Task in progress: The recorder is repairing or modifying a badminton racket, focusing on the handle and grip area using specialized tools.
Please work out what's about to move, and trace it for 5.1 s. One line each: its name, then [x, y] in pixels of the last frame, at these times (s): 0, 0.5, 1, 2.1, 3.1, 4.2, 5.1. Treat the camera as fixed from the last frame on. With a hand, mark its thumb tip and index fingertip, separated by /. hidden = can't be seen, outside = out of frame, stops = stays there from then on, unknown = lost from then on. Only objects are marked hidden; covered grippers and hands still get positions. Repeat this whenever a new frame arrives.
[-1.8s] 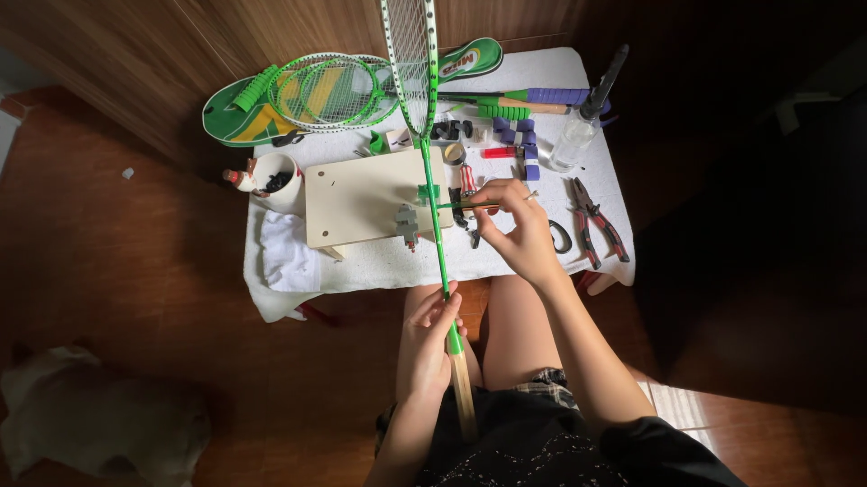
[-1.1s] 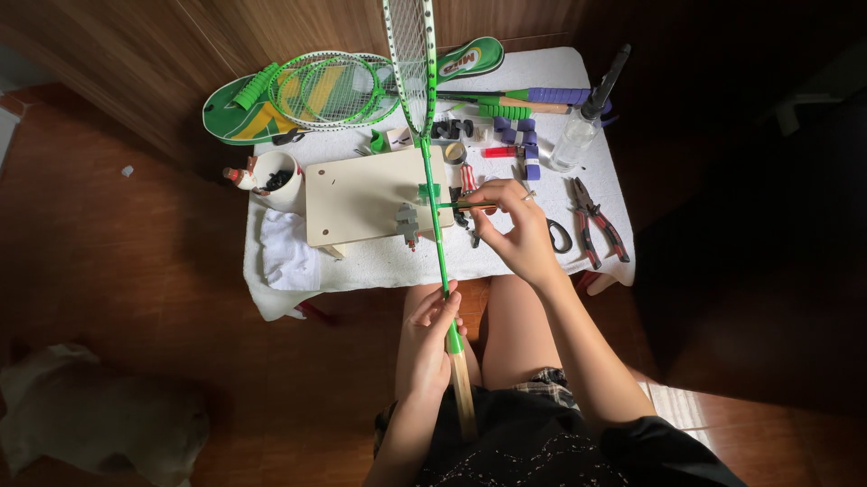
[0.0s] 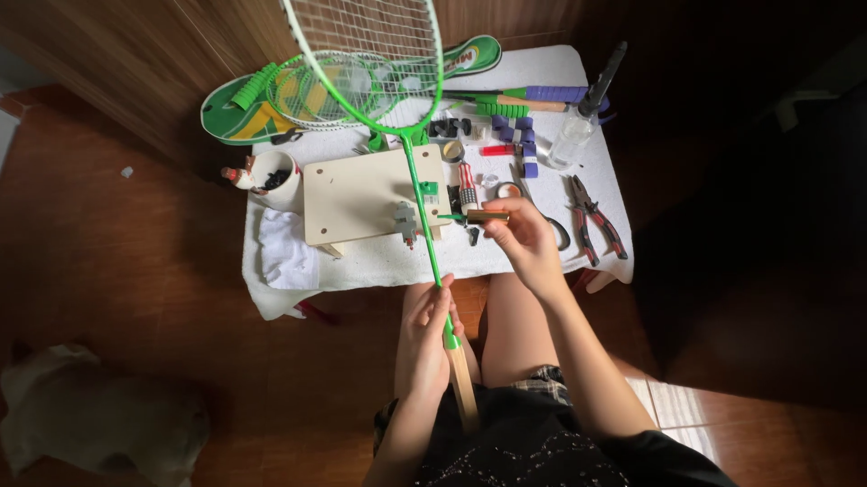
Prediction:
gold-capped green polish brush: [480, 216] [481, 217] [470, 234] [468, 230] [474, 228] [473, 224] [470, 232]
right hand: [485, 230]/[484, 209] [489, 232]/[492, 210] [477, 246]/[474, 228] [477, 244]/[475, 227] [481, 240]/[481, 222] [485, 225]/[488, 215] [478, 243]/[476, 223]

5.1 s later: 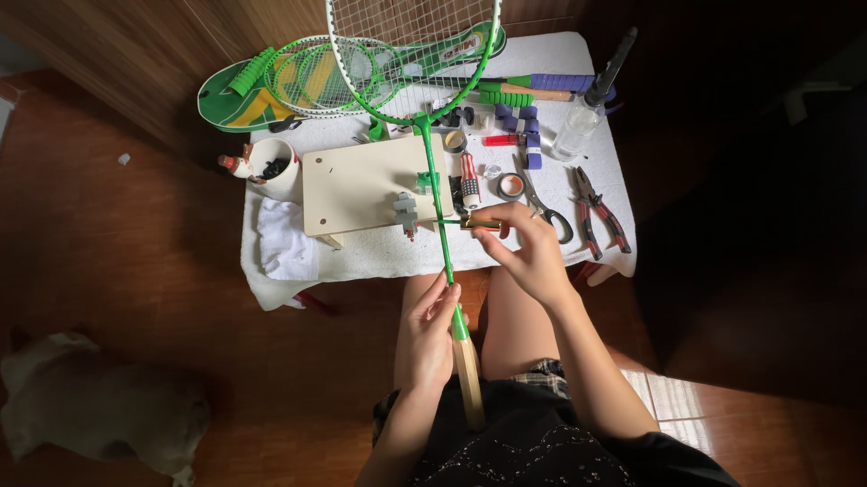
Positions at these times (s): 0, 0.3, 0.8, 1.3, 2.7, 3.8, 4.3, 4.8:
green and white badminton racket with bare wooden handle: [435, 191] [434, 191] [435, 192] [434, 192] [411, 192] [393, 199] [404, 197] [404, 183]
gold-capped green polish brush: [474, 223] [482, 220] [476, 223] [472, 226] [474, 154] [434, 161] [436, 158] [477, 143]
left hand: [454, 292]/[451, 270] [453, 293]/[450, 271] [454, 292]/[451, 269] [453, 292]/[450, 270] [467, 329]/[464, 293] [461, 326]/[456, 314] [466, 325]/[464, 328] [459, 313]/[462, 307]
right hand: [482, 235]/[481, 214] [489, 231]/[489, 217] [486, 234]/[487, 218] [478, 239]/[477, 223] [486, 159]/[484, 140] [439, 167]/[418, 138] [440, 160]/[426, 131] [484, 150]/[484, 132]

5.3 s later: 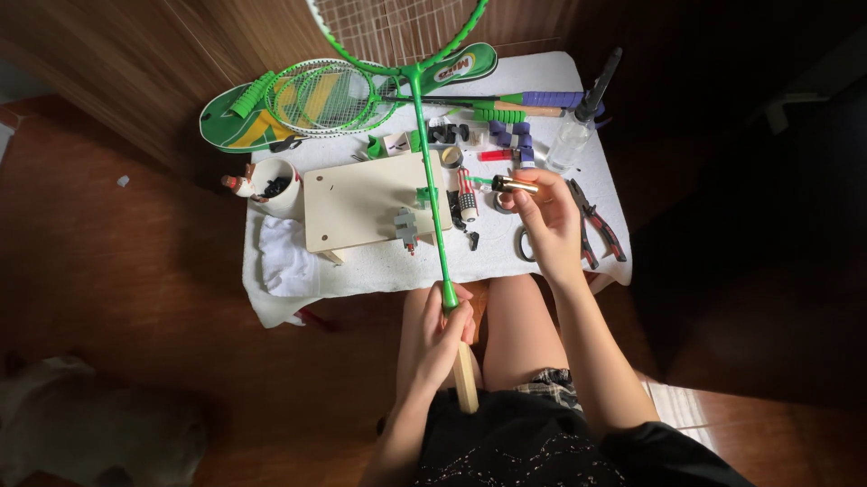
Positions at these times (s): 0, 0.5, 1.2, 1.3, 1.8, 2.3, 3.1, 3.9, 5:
green and white badminton racket with bare wooden handle: [427, 162] [440, 171] [439, 173] [440, 173] [444, 173] [445, 175] [443, 175] [445, 175] [427, 173]
gold-capped green polish brush: [507, 184] [486, 198] [492, 195] [493, 196] [488, 194] [489, 201] [484, 206] [482, 201] [515, 184]
left hand: [468, 305]/[467, 300] [474, 309]/[474, 308] [469, 308]/[470, 306] [468, 307]/[467, 304] [461, 301]/[460, 293] [463, 301]/[462, 295] [464, 301]/[458, 292] [464, 300]/[459, 291] [456, 298]/[439, 294]
right hand: [516, 198]/[517, 177] [496, 210]/[504, 191] [499, 208]/[505, 190] [501, 207]/[509, 188] [496, 207]/[504, 191] [499, 210]/[505, 192] [494, 216]/[501, 199] [492, 212]/[499, 195] [517, 198]/[522, 182]

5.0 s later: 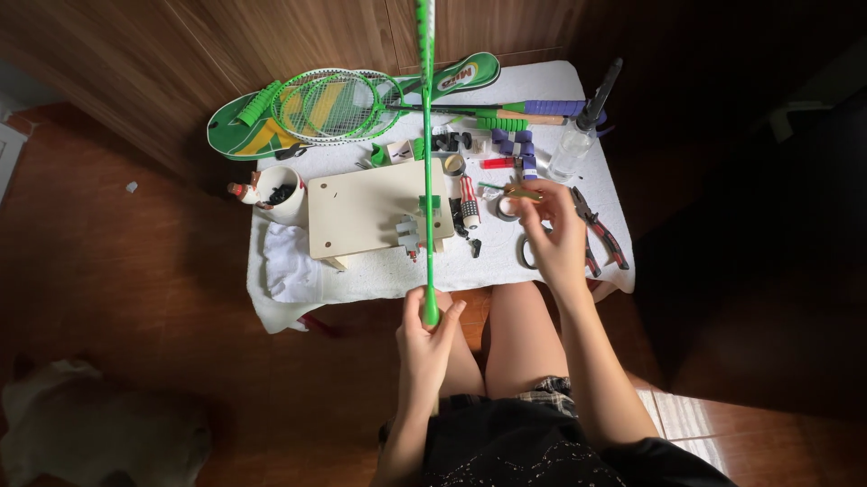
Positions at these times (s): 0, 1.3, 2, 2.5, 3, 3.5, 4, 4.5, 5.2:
gold-capped green polish brush: [515, 191] [485, 206] [483, 208] [474, 213] [478, 208] [482, 202] [482, 199] [491, 193] [484, 197]
right hand: [517, 205]/[522, 189] [489, 221]/[492, 204] [496, 221]/[498, 205] [484, 227]/[485, 210] [487, 226]/[484, 210] [490, 216]/[491, 199] [492, 211]/[495, 195] [493, 204]/[501, 186] [496, 197]/[498, 190]

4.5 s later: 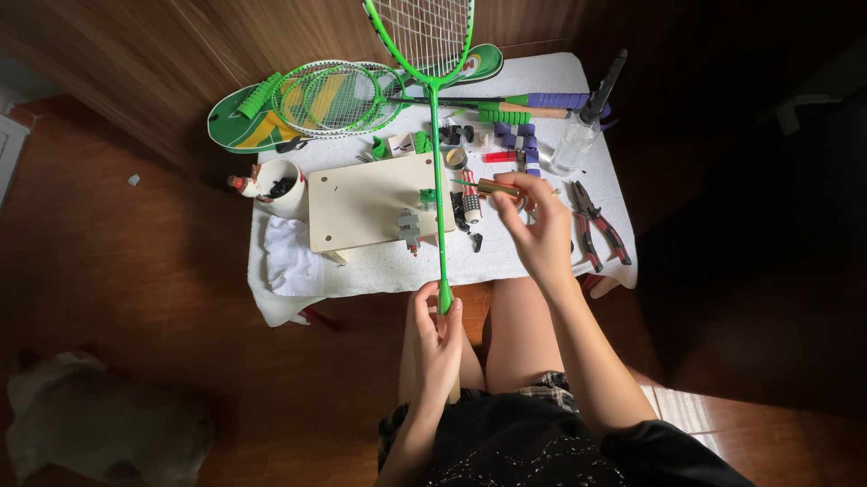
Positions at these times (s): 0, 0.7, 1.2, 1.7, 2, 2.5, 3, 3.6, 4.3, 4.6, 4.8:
green and white badminton racket with bare wooden handle: [438, 170] [439, 171] [439, 172] [438, 172] [428, 172] [356, 175] [366, 178] [372, 178] [369, 180] [386, 175] [399, 174]
gold-capped green polish brush: [490, 187] [482, 191] [474, 197] [474, 192] [495, 178] [445, 169] [431, 173] [429, 180] [446, 174] [458, 169] [485, 170]
left hand: [458, 304]/[443, 287] [457, 304]/[443, 287] [457, 305]/[442, 288] [456, 306]/[441, 288] [451, 307]/[436, 288] [411, 299]/[396, 269] [413, 306]/[401, 279] [422, 311]/[408, 278] [414, 310]/[410, 276] [440, 315]/[432, 279] [446, 307]/[450, 297]
right hand: [492, 199]/[500, 180] [495, 191]/[497, 184] [485, 197]/[488, 188] [481, 195]/[489, 186] [500, 186]/[506, 176] [445, 173]/[449, 145] [429, 182]/[434, 166] [427, 191]/[426, 173] [449, 178]/[442, 159] [469, 172]/[469, 158] [504, 172]/[499, 167]

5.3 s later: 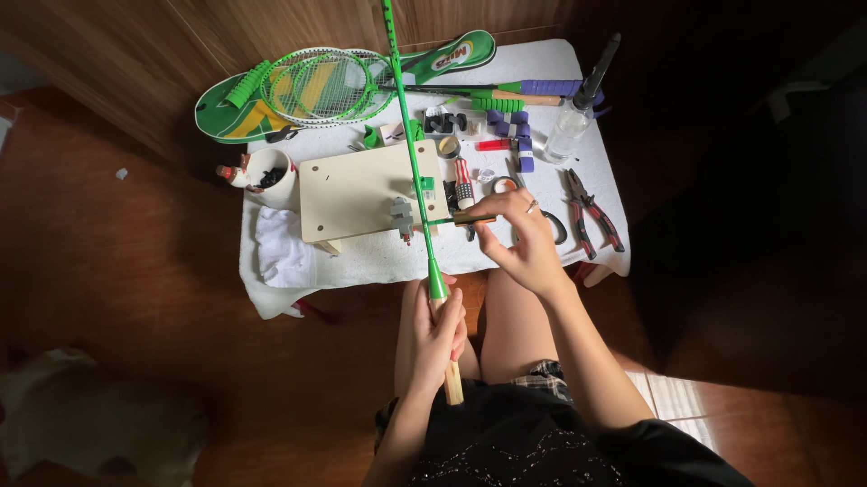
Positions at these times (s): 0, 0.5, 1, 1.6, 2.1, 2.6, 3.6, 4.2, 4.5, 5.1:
gold-capped green polish brush: [465, 218] [470, 218] [461, 223] [466, 218] [459, 225] [488, 211] [476, 224] [475, 221] [474, 223] [474, 214]
right hand: [479, 227]/[477, 212] [484, 229]/[483, 213] [476, 232]/[475, 216] [477, 229]/[475, 210] [474, 235]/[473, 220] [494, 222]/[498, 206] [492, 220]/[486, 219] [484, 226]/[488, 216] [484, 225]/[491, 212] [481, 222]/[492, 209]

